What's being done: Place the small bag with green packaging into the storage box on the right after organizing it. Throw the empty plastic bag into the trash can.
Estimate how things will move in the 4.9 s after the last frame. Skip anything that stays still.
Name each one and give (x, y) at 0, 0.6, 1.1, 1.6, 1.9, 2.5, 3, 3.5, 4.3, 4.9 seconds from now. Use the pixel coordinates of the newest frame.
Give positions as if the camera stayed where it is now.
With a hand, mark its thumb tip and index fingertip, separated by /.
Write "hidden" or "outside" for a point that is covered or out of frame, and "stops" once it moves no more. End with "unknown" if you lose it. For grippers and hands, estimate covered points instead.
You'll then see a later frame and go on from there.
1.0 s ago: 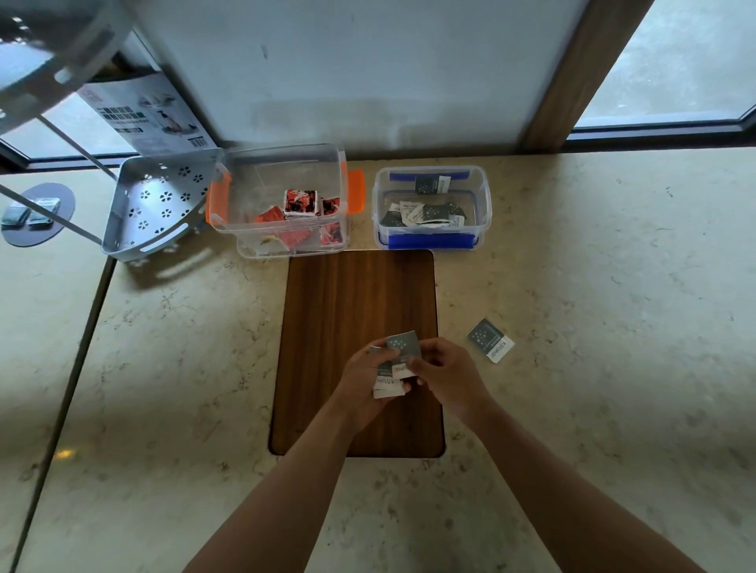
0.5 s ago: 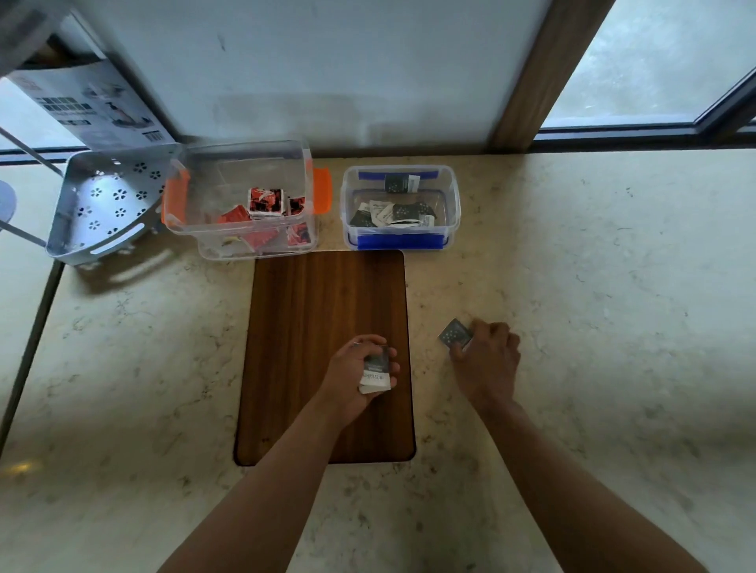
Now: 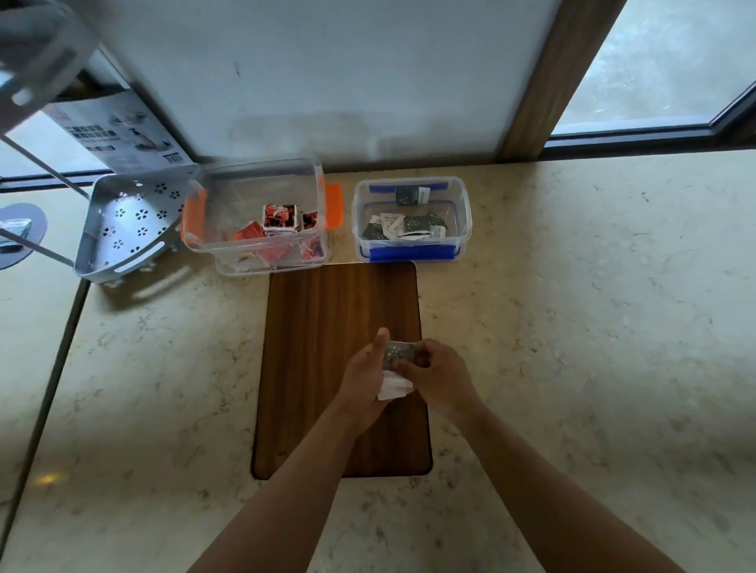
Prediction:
stack of green and white sachets: (396, 373) (408, 253) (412, 208) (411, 209) (410, 210) (410, 210) (410, 210) (410, 210) (410, 210) hidden
left hand: (377, 330)/(400, 348) (405, 231)/(412, 231) (404, 203)/(399, 203) (396, 197)/(396, 200) (391, 218)/(388, 214) (378, 404)/(376, 385) (349, 421)/(351, 417) (422, 446)/(415, 421) (581, 561)/(571, 543) outside
right hand: (397, 358)/(405, 352) (415, 253)/(409, 258) (419, 200)/(428, 196) (429, 207)/(424, 218) (436, 230)/(432, 231) (423, 402)/(433, 377) (405, 417)/(418, 386) (476, 457)/(490, 423) outside outside

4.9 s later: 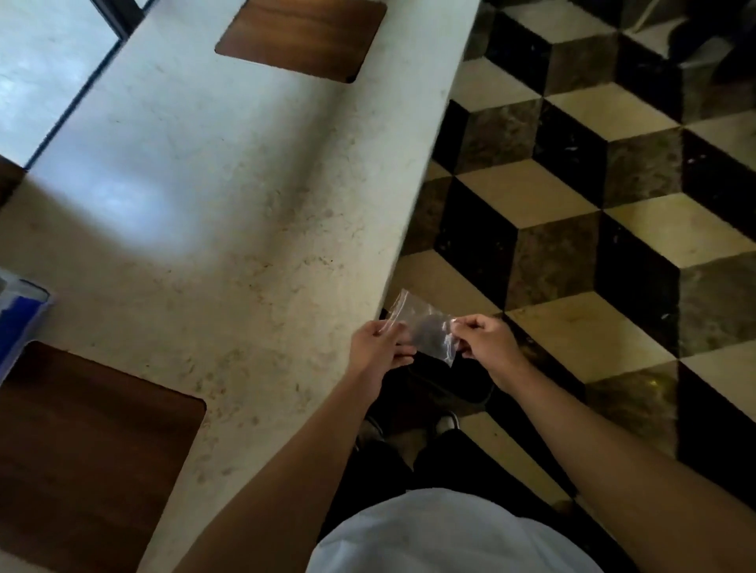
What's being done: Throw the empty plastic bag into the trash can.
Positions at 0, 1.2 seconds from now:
empty clear plastic bag: (422, 327) (445, 362)
left hand: (406, 328)/(406, 333) (433, 355)/(428, 355)
right hand: (453, 326)/(451, 330) (460, 369)/(459, 373)

